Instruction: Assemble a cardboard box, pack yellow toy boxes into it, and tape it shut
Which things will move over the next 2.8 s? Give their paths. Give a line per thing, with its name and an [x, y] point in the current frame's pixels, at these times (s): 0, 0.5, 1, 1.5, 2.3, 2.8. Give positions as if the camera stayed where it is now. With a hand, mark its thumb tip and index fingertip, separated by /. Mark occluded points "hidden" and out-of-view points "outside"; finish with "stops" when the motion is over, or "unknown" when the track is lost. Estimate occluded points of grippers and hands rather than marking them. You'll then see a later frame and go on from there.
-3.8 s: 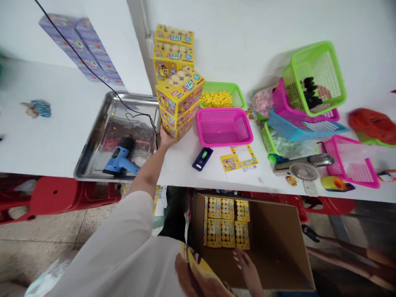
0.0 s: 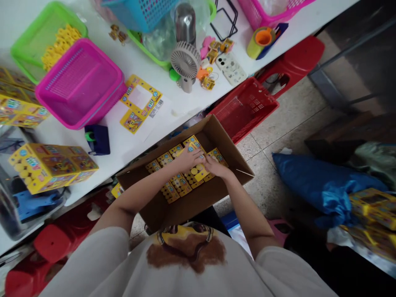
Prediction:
yellow toy box: [194, 167] [211, 153] [205, 139] stops
left hand: [189, 168]/[202, 162] [207, 159]/[212, 143] [192, 164]/[194, 159] [191, 174]/[195, 163] [24, 182]/[20, 176] [48, 171]/[4, 166]
right hand: [199, 159]/[199, 154] [208, 167]/[220, 154] [200, 148]/[214, 139] [200, 151]/[205, 142] [182, 179]/[184, 177] [96, 200]/[107, 194]

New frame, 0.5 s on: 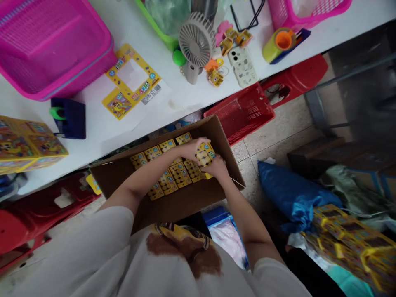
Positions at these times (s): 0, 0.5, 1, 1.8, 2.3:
yellow toy box: [205, 154] [201, 138] stops
yellow toy box: [12, 145] [12, 145] [12, 145] [12, 145] outside
left hand: [200, 161]/[208, 144] [183, 162]/[186, 157] [180, 172]/[187, 162] outside outside
right hand: [200, 169]/[214, 157] [194, 146]/[210, 139] [193, 149]/[200, 141] [171, 179]/[173, 176] [57, 199]/[75, 190]

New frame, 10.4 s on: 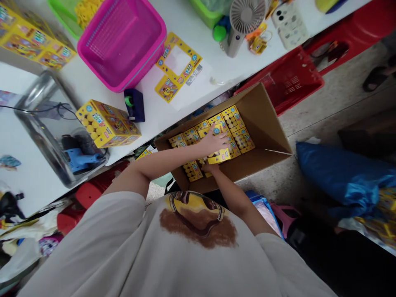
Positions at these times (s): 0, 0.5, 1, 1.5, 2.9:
yellow toy box: [206, 166] [206, 161] [204, 164] [195, 167] hidden
yellow toy box: [218, 144] [194, 140] [192, 142] [185, 143] hidden
yellow toy box: [101, 124] [101, 124] [101, 124] [95, 124] [147, 169]
yellow toy box: [126, 130] [126, 130] [126, 130] [126, 130] [201, 134]
left hand: [218, 143]/[226, 145] [194, 140]/[205, 141] [189, 156]/[199, 148] [98, 140]/[100, 123] [136, 173]/[157, 162]
right hand: [200, 170]/[206, 159] [201, 170]/[212, 154] [200, 162]/[207, 153] [191, 148]/[193, 139] [192, 157]/[212, 125]

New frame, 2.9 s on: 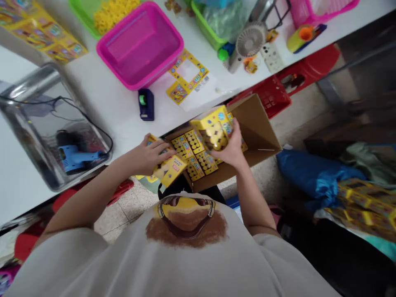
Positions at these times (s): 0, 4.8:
yellow toy box: [36, 35] [73, 76]
yellow toy box: [65, 50] [87, 84]
left hand: [155, 164]/[176, 154] [103, 87]/[74, 88]
right hand: [207, 150]/[226, 121] [174, 125]/[177, 112]

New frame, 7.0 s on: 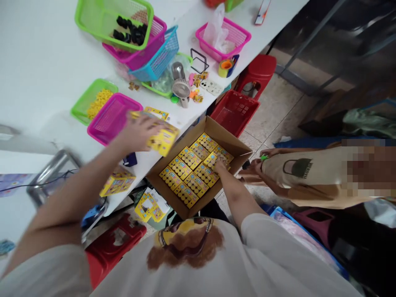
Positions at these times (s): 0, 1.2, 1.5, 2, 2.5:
yellow toy box: [155, 134] [180, 168] stops
yellow toy box: [113, 184] [113, 184] [113, 184] [89, 203] [111, 235]
yellow toy box: [126, 181] [126, 181] [126, 181] [116, 179] [111, 183]
left hand: [159, 149]/[175, 131] [164, 179]/[178, 173] [93, 183]/[109, 171] [82, 209]/[95, 194] [98, 246]/[113, 223]
right hand: [212, 171]/[215, 157] [212, 159]/[217, 154] [187, 164]/[190, 158] [116, 188]/[116, 175] [113, 199]/[110, 173]

